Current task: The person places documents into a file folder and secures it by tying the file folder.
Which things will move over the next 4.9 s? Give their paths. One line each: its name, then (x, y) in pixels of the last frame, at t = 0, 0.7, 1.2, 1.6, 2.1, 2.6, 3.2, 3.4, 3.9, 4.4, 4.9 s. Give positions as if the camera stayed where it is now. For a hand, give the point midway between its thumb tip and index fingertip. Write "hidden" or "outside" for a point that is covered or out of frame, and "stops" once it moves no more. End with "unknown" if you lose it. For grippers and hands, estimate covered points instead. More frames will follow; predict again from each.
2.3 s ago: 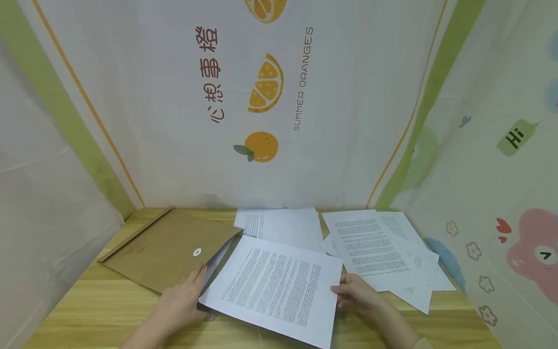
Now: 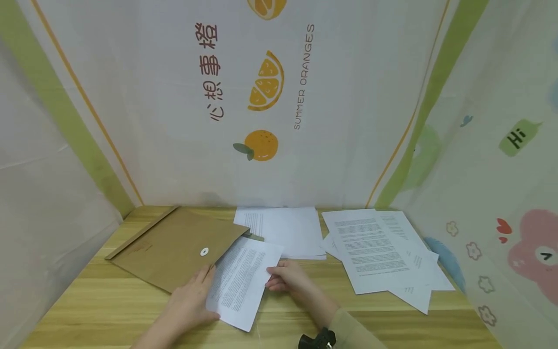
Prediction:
white printed document: (227, 273) (230, 268) (234, 255) hidden hidden hidden hidden hidden hidden hidden hidden
left hand: (212, 293) (217, 294) (219, 295) (219, 295) (222, 297) (233, 292) (259, 275) (275, 272) (302, 270) (316, 265) (333, 263)
right hand: (262, 273) (237, 266) (227, 263) (228, 258) (231, 261) (249, 258) (288, 247) (312, 245) (364, 245) (397, 244) (401, 247)

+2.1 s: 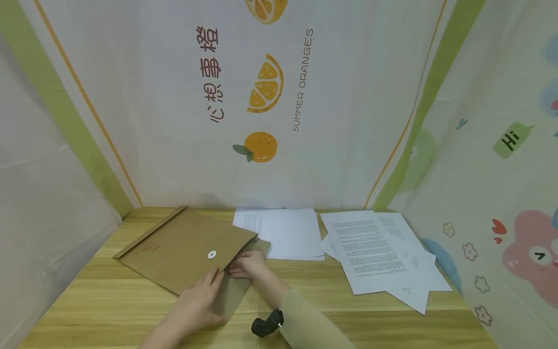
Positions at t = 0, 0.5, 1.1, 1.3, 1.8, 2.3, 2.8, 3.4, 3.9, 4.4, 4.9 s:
white printed document: (364, 248) (364, 248) (364, 248) (364, 248) (364, 248) (364, 248) (364, 249) (358, 252) (352, 240) (347, 231) (339, 226)
left hand: (221, 297) (232, 292) (258, 275) (274, 272) (301, 270) (315, 266) (331, 263) (337, 277) (327, 271) (311, 262) (298, 252)
right hand: (230, 262) (248, 259) (287, 247) (311, 246) (362, 245) (394, 245) (399, 248) (387, 255) (383, 247) (377, 242) (369, 241)

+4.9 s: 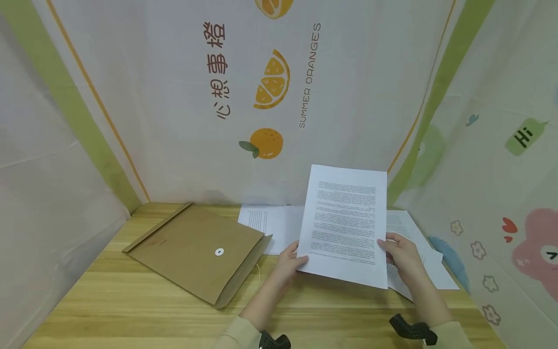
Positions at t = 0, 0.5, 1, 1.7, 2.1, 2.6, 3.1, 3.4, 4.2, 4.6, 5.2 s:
white printed document: (344, 223) (341, 226) (341, 217) (330, 222) (319, 229) (309, 222) (307, 249) (305, 256) (305, 274) (306, 274) (301, 277)
left hand: (303, 249) (296, 246) (297, 248) (301, 260) (277, 260) (254, 236) (249, 245) (240, 242) (230, 274) (222, 276) (225, 280)
right hand: (375, 238) (371, 243) (367, 244) (351, 242) (370, 237) (365, 249) (354, 257) (353, 263) (352, 276) (353, 278) (347, 275)

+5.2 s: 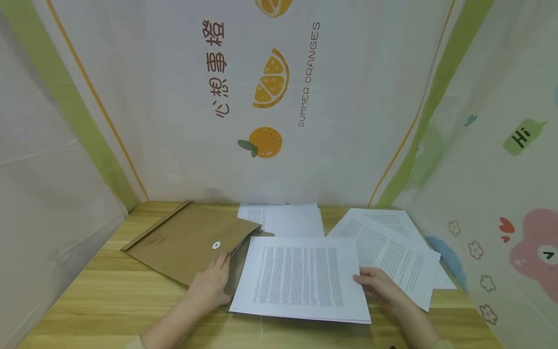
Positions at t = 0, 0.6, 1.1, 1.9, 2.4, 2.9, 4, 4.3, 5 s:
white printed document: (300, 276) (289, 264) (284, 262) (254, 255) stops
left hand: (223, 279) (231, 278) (232, 278) (234, 279) (236, 279) (235, 278) (236, 278) stops
right hand: (346, 274) (335, 270) (330, 269) (287, 263) (268, 258) (260, 251) (243, 247) (242, 245) (247, 252)

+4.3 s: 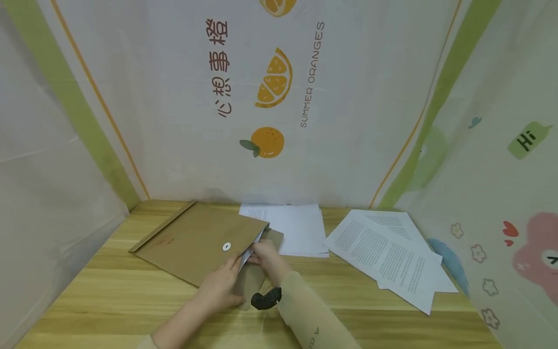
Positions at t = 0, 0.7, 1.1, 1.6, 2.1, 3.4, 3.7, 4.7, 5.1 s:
left hand: (238, 279) (241, 280) (240, 280) (241, 281) (241, 284) (280, 261) (288, 261) (321, 258) (326, 256)
right hand: (242, 245) (248, 252) (245, 253) (244, 250) (247, 251) (324, 233) (352, 230) (395, 230) (394, 233)

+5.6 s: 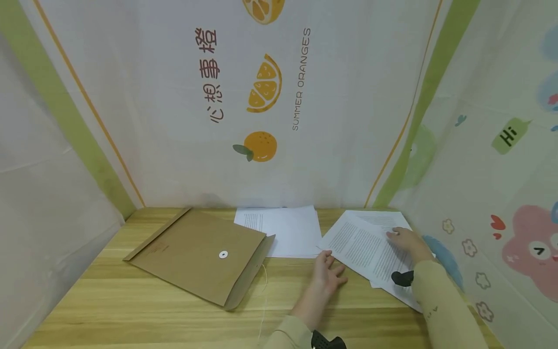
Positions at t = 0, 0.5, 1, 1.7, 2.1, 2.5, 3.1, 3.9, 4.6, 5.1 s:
white printed document: (376, 254) (375, 256) (371, 246) (367, 228) (360, 218) (362, 207) (345, 207) (320, 239) (306, 262) (301, 271)
left hand: (327, 253) (332, 255) (343, 260) (344, 251) (322, 245) (321, 243) (316, 244) (276, 248) (253, 245) (243, 248)
right hand: (389, 232) (391, 239) (386, 229) (402, 216) (396, 219) (394, 221) (371, 227) (374, 232) (354, 260) (346, 267)

